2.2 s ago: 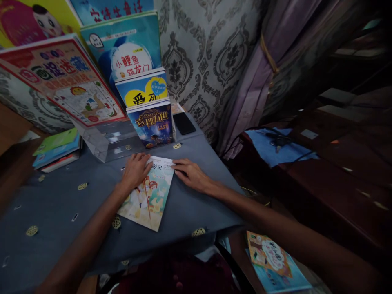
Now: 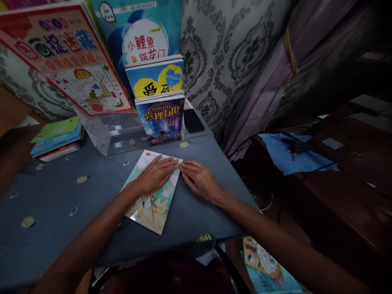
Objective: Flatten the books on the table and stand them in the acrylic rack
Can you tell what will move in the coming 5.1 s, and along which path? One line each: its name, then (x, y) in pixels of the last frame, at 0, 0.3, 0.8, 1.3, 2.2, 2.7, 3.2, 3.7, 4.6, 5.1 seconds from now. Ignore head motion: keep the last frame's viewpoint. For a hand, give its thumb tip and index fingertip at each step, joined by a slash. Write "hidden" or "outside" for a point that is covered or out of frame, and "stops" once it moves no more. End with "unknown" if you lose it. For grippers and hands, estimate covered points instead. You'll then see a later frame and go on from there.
teal and white Journey to the West book: (152, 189) (152, 190) (149, 181) (148, 182) (148, 182) (148, 182) (148, 181) (147, 178) stops
left hand: (172, 173)/(181, 166) (171, 172)/(181, 166) (162, 162)/(167, 154) (164, 163)/(169, 154) (165, 167)/(171, 160) (166, 170)/(172, 163) (167, 173)/(172, 165) (167, 180)/(174, 173) (165, 190)/(175, 182) (166, 205)/(175, 193)
right hand: (183, 173)/(174, 169) (182, 175)/(173, 169) (170, 165)/(161, 156) (168, 182)/(162, 171) (170, 197)/(163, 181) (170, 202)/(163, 184) (173, 208)/(166, 191) (173, 205)/(165, 195) (174, 209)/(164, 202) (181, 215)/(168, 206)

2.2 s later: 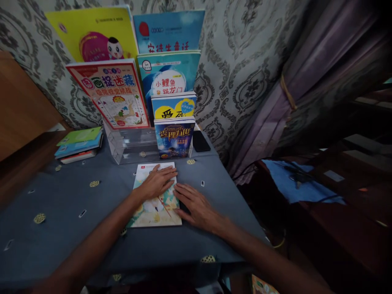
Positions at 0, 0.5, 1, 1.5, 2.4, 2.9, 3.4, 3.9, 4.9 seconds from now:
left hand: (173, 181)/(178, 175) (173, 184)/(179, 178) (174, 186)/(179, 180) (174, 193)/(180, 187) (172, 203)/(181, 197) (171, 218)/(180, 207) (170, 230)/(180, 214) (171, 236)/(177, 215) (159, 241)/(162, 218)
right hand: (176, 211)/(170, 194) (175, 216)/(170, 196) (177, 223)/(172, 204) (177, 219)/(171, 208) (179, 223)/(170, 214) (185, 230)/(173, 219) (186, 231)/(173, 220) (184, 232)/(171, 221) (183, 234)/(172, 225)

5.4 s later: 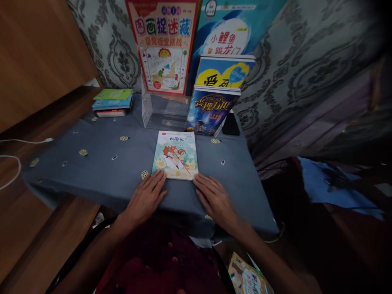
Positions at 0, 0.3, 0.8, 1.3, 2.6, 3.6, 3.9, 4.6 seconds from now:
left hand: (164, 191)/(167, 175) (159, 189)/(163, 176) (158, 190)/(162, 175) (158, 189)/(161, 177) (161, 174)/(163, 165) (162, 163)/(164, 159) (162, 160)/(164, 157) (164, 157)/(165, 151)
right hand: (198, 191)/(189, 180) (198, 189)/(189, 179) (167, 194)/(160, 174) (156, 185)/(147, 169) (155, 164)/(148, 154) (156, 150)/(152, 147) (156, 147)/(152, 145) (157, 142)/(154, 139)

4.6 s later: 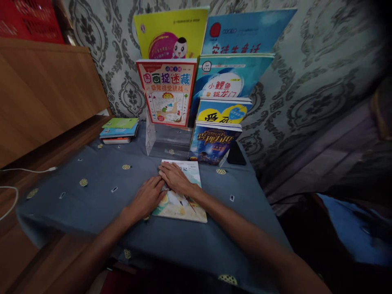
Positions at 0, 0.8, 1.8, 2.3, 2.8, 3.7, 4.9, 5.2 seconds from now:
left hand: (166, 190)/(167, 183) (168, 186)/(169, 178) (170, 172)/(172, 163) (173, 169)/(174, 163) (177, 170)/(178, 163) (189, 171)/(191, 164) (195, 172)/(201, 167) (195, 172)/(200, 167)
right hand: (160, 172)/(156, 169) (160, 167)/(158, 164) (172, 169)/(170, 162) (180, 171)/(179, 163) (184, 170)/(185, 162) (191, 172)/(189, 163) (195, 184)/(192, 172) (195, 184)/(192, 172)

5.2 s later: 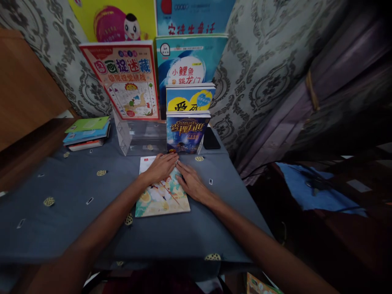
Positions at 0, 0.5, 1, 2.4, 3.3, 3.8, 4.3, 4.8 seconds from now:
left hand: (175, 164)/(180, 158) (175, 164)/(180, 159) (175, 164)/(180, 159) (175, 176)/(181, 171) (176, 222)/(186, 210) (176, 229)/(187, 214) (157, 194)/(164, 183) unknown
right hand: (176, 176)/(172, 165) (176, 176)/(172, 165) (176, 176)/(172, 165) (180, 187)/(173, 177) (193, 223)/(182, 212) (195, 222)/(180, 211) (183, 197)/(176, 184) (171, 170)/(169, 160)

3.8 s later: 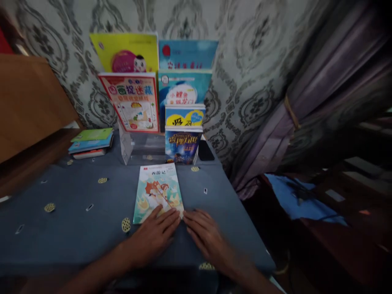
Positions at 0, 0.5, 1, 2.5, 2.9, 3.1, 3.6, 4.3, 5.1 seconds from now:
teal and white Journey to the West book: (159, 192) (161, 193) (161, 192) (147, 187) (145, 185) (145, 182) (146, 174) (154, 201) (152, 203)
left hand: (172, 235)/(183, 221) (155, 202)/(162, 191) unknown
right hand: (190, 228)/(176, 216) (179, 204)/(173, 192) (169, 179)/(167, 169) (167, 167)/(159, 163) (170, 170)/(162, 172) (169, 174)/(161, 176) (167, 173)/(159, 170) (174, 209)/(163, 196) (166, 188)/(162, 179)

